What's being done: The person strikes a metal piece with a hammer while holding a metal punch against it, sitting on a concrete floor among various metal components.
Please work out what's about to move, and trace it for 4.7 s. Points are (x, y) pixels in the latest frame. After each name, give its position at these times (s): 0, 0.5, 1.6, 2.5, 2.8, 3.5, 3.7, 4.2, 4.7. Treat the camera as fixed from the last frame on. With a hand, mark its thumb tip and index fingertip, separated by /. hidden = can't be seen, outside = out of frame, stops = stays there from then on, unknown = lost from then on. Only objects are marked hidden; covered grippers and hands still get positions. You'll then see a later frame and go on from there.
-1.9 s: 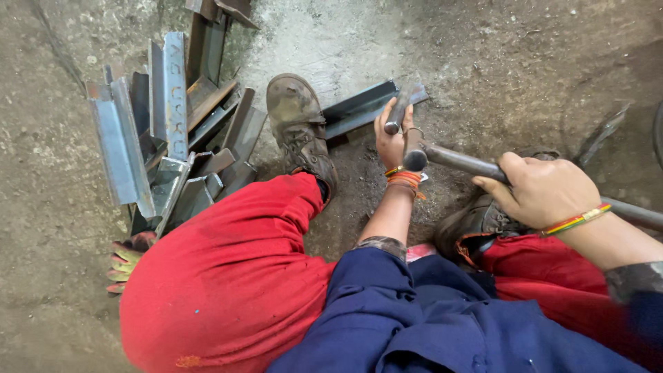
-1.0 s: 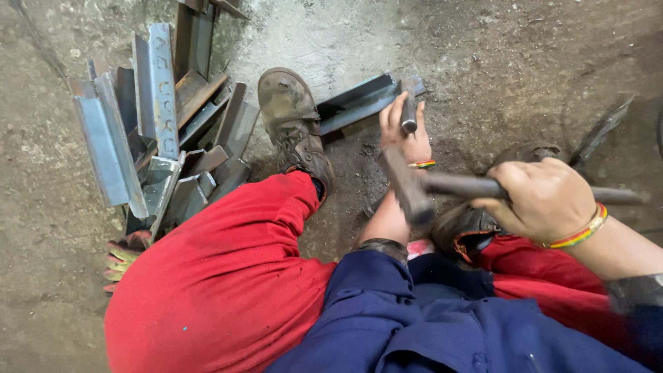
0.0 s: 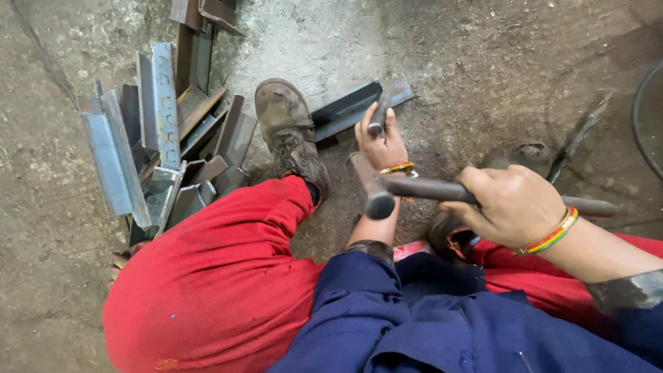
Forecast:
steel hammer with metal handle: (471, 194) (476, 204) (504, 103) (539, 96) (539, 96) (539, 96) (539, 96) (539, 96) (533, 89)
steel punch chisel: (380, 112) (389, 111) (379, 117) (356, 136) (361, 130) (355, 125) (357, 124) stops
blue-grey steel angle piece: (358, 110) (358, 110) (358, 110) (358, 110) (358, 110) (345, 69) (343, 70) (376, 89) (383, 95)
left hand: (392, 112)/(376, 106) (401, 105)/(386, 97) (386, 116)/(374, 110) (353, 132)/(351, 137) (353, 126)/(353, 130) (349, 120)/(351, 122) (347, 120)/(349, 123) (349, 118)/(352, 123) (351, 123)/(355, 127)
right hand: (446, 209)/(476, 194) (448, 221)/(477, 204) (497, 114)/(519, 120) (450, 122)/(449, 109) (419, 105)/(416, 88) (377, 79)/(375, 64) (382, 74)/(383, 68) (434, 90)/(428, 78) (497, 89)/(522, 54)

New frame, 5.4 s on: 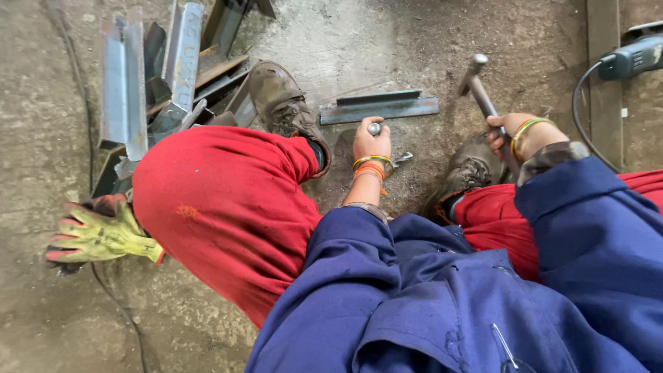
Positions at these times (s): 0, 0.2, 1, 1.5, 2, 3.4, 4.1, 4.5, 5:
steel hammer with metal handle: (494, 122) (496, 134) (486, 129) (497, 109) (464, 117) (469, 132) (491, 122) (490, 132) (484, 137)
steel punch chisel: (375, 128) (383, 132) (392, 141) (389, 134) (389, 124) (378, 130) (374, 135) (367, 128) (392, 128)
blue-grey steel angle piece: (379, 107) (379, 107) (379, 107) (379, 107) (390, 95) (382, 113) stops
left hand: (386, 126)/(379, 120) (395, 133)/(388, 124) (402, 144)/(394, 131) (402, 133)/(395, 126) (399, 123)/(393, 117) (385, 126)/(377, 123) (375, 131)/(366, 132) (370, 127)/(361, 120) (396, 132)/(393, 119)
right hand: (491, 121)/(496, 129) (487, 126)/(493, 136) (474, 127)/(476, 137) (489, 117)/(489, 124) (413, 112)/(411, 90) (462, 143)/(478, 144) (473, 125)/(468, 125) (477, 127)/(479, 131) (469, 139)/(471, 143)

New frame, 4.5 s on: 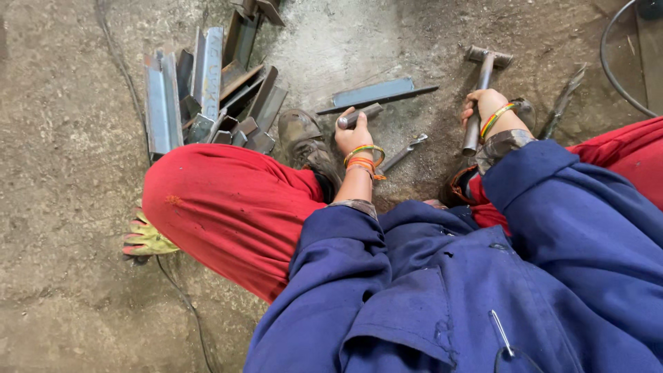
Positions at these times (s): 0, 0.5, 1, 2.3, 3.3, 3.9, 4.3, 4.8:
steel hammer with metal handle: (480, 97) (478, 104) (471, 106) (464, 105) (432, 16) (416, 50) (423, 50) (423, 58)
steel punch chisel: (359, 116) (377, 110) (378, 110) (379, 97) (385, 91) (390, 96) (388, 92) (396, 100)
left hand: (362, 114)/(353, 110) (382, 114)/(377, 102) (384, 114)/(379, 102) (380, 95)/(372, 90) (394, 89)/(386, 81) (398, 93)/(389, 93) (397, 92)/(389, 85) (401, 93)/(391, 92)
right hand: (469, 96)/(471, 99) (466, 110)/(468, 113) (461, 108)/(462, 116) (457, 104)/(456, 113) (442, 39)/(455, 26) (421, 67)/(440, 47) (429, 55)/(453, 39) (432, 69)/(449, 50)

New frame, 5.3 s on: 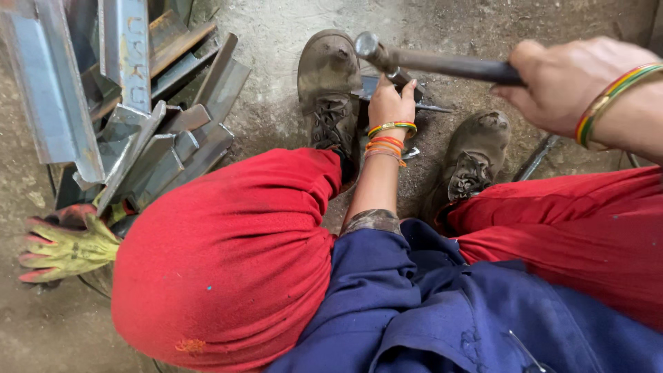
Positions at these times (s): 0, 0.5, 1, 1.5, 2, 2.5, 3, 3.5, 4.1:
steel hammer with metal handle: (502, 72) (504, 76) (501, 63) (523, 51) (515, 47) (626, 28) (636, 23) (511, 80) (553, 72)
steel punch chisel: (403, 82) (406, 88) (404, 86) (406, 88) (411, 89) (403, 92) (398, 95) (404, 97) (399, 99)
left hand: (413, 79)/(399, 75) (412, 83)/(398, 77) (411, 87)/(398, 77) (414, 88)/(401, 80) (420, 90)/(403, 84) (408, 86)/(395, 76) (401, 93)/(391, 83) (414, 96)/(401, 91) (405, 93)/(392, 84)
right hand: (498, 90)/(534, 74) (503, 98)/(538, 82) (501, 86)/(536, 69) (513, 73)/(547, 52) (520, 72)/(550, 56) (578, 34)/(575, 39) (587, 20)/(580, 40) (520, 97)/(534, 81) (549, 91)/(569, 78)

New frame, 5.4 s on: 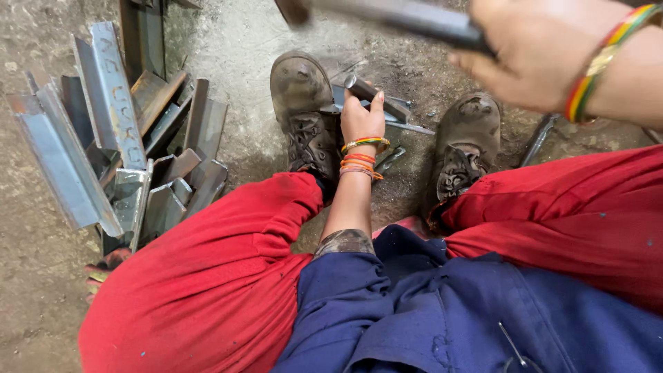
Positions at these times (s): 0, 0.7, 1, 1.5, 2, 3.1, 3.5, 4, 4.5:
steel hammer with metal handle: (461, 29) (498, 13) (434, 52) (418, 62) (465, 23) (443, 59) (436, 69) (485, 12) (474, 14)
left hand: (381, 92)/(365, 85) (370, 94)/(356, 88) (373, 93)/(358, 92) (379, 89)/(358, 86) (374, 83)/(347, 81) (381, 87)/(366, 85) (384, 90)/(367, 88) (381, 88)/(361, 85) (376, 85)/(357, 81)
right hand: (453, 59)/(491, 36) (469, 40)/(533, 39) (446, 80)/(479, 56) (429, 91)/(462, 58) (444, 59)/(506, 47) (413, 24)/(437, 24) (435, 90)/(470, 65) (447, 33)/(506, 42) (454, 34)/(514, 61)

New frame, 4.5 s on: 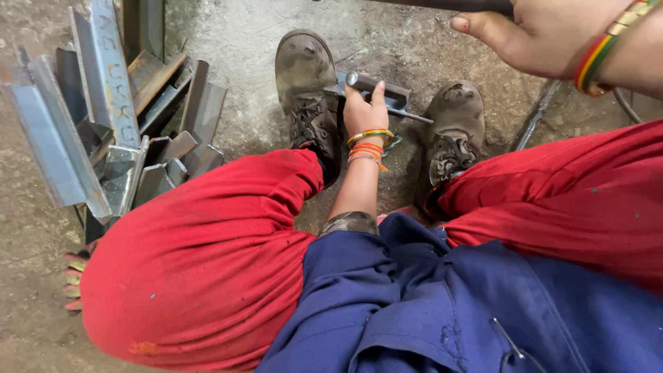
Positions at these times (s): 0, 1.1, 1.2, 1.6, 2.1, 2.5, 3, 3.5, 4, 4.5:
steel hammer with metal handle: (487, 4) outside (468, 12) (502, 4) (488, 7) (465, 29) (500, 6) (495, 11) (487, 37) (487, 37)
steel punch chisel: (377, 88) (376, 87) (379, 86) (379, 88) (379, 86) (385, 89) (390, 87) (327, 88) (21, 121) (30, 132)
blue-grey steel angle piece: (373, 96) (373, 96) (373, 96) (373, 96) (373, 96) (373, 96) (373, 96) (373, 96) (373, 96) (351, 103)
left hand: (379, 83)/(361, 78) (381, 82)/(359, 76) (383, 81)/(362, 76) (381, 83)/(362, 81) (381, 80)/(363, 75) (387, 83)/(368, 79) (392, 84)/(370, 76) (326, 79)/(310, 78) outside outside
right hand: (470, 19)/(521, 49) (476, 30)/(518, 29) (452, 49)/(492, 38) (443, 35)/(473, 25) (451, 44)/(501, 36) (449, 59)/(492, 40) (449, 36)/(477, 18) (505, 38)/(530, 14) (514, 31)/(515, 18) (386, 109)/(399, 96)

